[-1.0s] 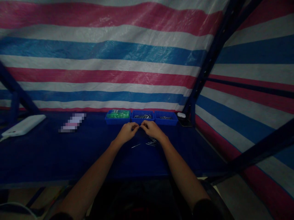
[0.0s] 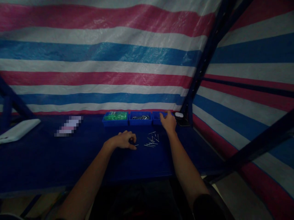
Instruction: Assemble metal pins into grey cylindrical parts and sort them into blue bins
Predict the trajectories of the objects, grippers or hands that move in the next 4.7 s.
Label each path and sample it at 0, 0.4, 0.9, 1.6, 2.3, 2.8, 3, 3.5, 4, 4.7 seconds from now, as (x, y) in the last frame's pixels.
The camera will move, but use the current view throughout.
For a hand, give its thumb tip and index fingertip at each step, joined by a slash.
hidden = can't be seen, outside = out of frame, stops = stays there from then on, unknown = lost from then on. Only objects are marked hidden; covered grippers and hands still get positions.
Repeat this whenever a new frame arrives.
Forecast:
metal pin: (136, 145) (135, 128) (135, 129) hidden hidden hidden hidden hidden hidden hidden
metal pin: hidden hidden hidden hidden (137, 128) (144, 121) hidden hidden hidden hidden
left hand: (135, 149)/(134, 144) (134, 129)/(134, 130) (134, 125)/(134, 123) (149, 142)/(149, 140) (136, 126)/(137, 123) (141, 125)/(142, 126) (148, 138)/(149, 138) (148, 139)/(148, 140) (138, 124)/(138, 130) (145, 132)/(145, 134)
right hand: (161, 113)/(164, 113) (136, 131)/(135, 129) (138, 130)/(137, 129) (164, 115)/(167, 115) (140, 129)/(139, 129) (145, 120)/(146, 124) (163, 114)/(165, 114) (145, 120)/(145, 121) (141, 127)/(141, 128) (155, 118)/(155, 119)

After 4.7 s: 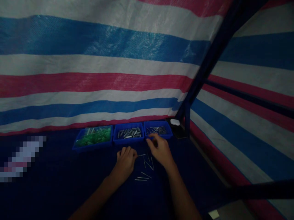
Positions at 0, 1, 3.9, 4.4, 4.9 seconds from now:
metal pin: hidden hidden (168, 130) (164, 129) (155, 129)
left hand: (136, 155)/(136, 158) (143, 163)/(144, 163) unknown
right hand: (148, 140)/(148, 138) (152, 138)/(154, 132) (173, 133)/(170, 135) (169, 132)/(166, 134) (158, 131)/(160, 140)

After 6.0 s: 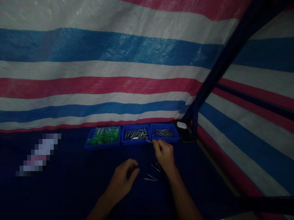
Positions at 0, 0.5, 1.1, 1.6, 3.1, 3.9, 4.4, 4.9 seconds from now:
metal pin: hidden (145, 163) (147, 147) hidden hidden hidden hidden hidden
metal pin: (153, 177) (153, 177) (153, 177) (149, 167) (144, 156) hidden hidden hidden
metal pin: hidden hidden hidden hidden hidden (139, 154) (142, 155) (165, 134)
left hand: (136, 169)/(137, 167) (139, 163)/(140, 168) (144, 164)/(144, 164) (142, 165)/(143, 168) (139, 156)/(140, 161) (136, 151)/(135, 159) (138, 151)/(138, 160) (153, 164)/(157, 161)
right hand: (154, 141)/(154, 150) (164, 136)/(163, 141) (153, 146)/(151, 149) (168, 143)/(163, 141) (147, 156)/(146, 153) (144, 156)/(144, 157) (147, 152)/(146, 157) (165, 135)/(166, 134)

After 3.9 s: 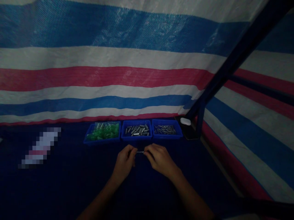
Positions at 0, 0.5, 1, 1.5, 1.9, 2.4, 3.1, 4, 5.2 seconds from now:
metal pin: (140, 152) (142, 153) (168, 132) hidden hidden hidden hidden hidden hidden
metal pin: hidden hidden hidden (142, 155) (140, 152) (139, 154) (142, 150) (142, 152) (145, 147)
left hand: (137, 149)/(135, 156) (138, 149)/(139, 158) (154, 162)/(158, 159) (140, 153)/(141, 156) (136, 147)/(139, 151) (137, 150)/(139, 152) (137, 154)/(138, 149) (136, 154)/(139, 152) (141, 152)/(141, 149)
right hand: (145, 154)/(144, 155) (148, 151)/(147, 155) (168, 133)/(169, 132) (145, 154)/(143, 156) (145, 150)/(145, 154) (144, 152)/(143, 156) (147, 150)/(145, 151) (146, 152)/(144, 154) (154, 144)/(151, 148)

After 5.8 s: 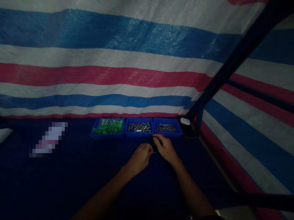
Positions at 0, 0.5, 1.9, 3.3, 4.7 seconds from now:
blue bin of grey cylinders: (139, 127) (139, 127) (139, 127) (139, 127) (138, 146)
blue bin of metal pins: (167, 127) (167, 127) (167, 127) (167, 127) (173, 143)
metal pin: (154, 153) (143, 141) (140, 147) (141, 146) hidden
left hand: (151, 151)/(153, 153) (141, 141)/(142, 140) (138, 139)/(139, 146) (137, 140)/(139, 149) (134, 164)/(134, 163)
right hand: (155, 138)/(152, 136) (144, 145)/(143, 146) (140, 149)/(144, 158) (145, 148)/(143, 155) (181, 149)/(183, 144)

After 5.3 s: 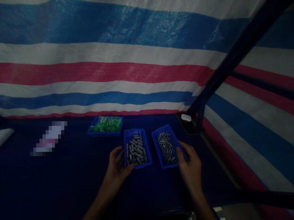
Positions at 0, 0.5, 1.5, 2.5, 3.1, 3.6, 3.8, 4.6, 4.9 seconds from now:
blue bin of grey cylinders: (137, 149) (136, 152) (139, 137) (140, 137) (142, 138) (141, 139) (139, 143) (135, 148) (118, 136)
blue bin of metal pins: (167, 147) (167, 146) (165, 138) (164, 135) (169, 135) (164, 137) (164, 136) (164, 139) (164, 139)
left hand: (132, 161)/(124, 148) (131, 172)/(123, 152) (142, 153)/(132, 141) (147, 155)/(129, 139) (149, 158)/(132, 140) (144, 158)/(132, 139) (139, 162)/(131, 141) (126, 168)/(127, 143) (115, 159)/(106, 134)
right hand: (179, 149)/(177, 142) (176, 153)/(179, 147) (172, 145)/(176, 140) (176, 139)/(174, 132) (170, 146)/(172, 137) (163, 151)/(165, 140) (166, 152)/(167, 141) (167, 154)/(177, 137) (165, 155)/(180, 139)

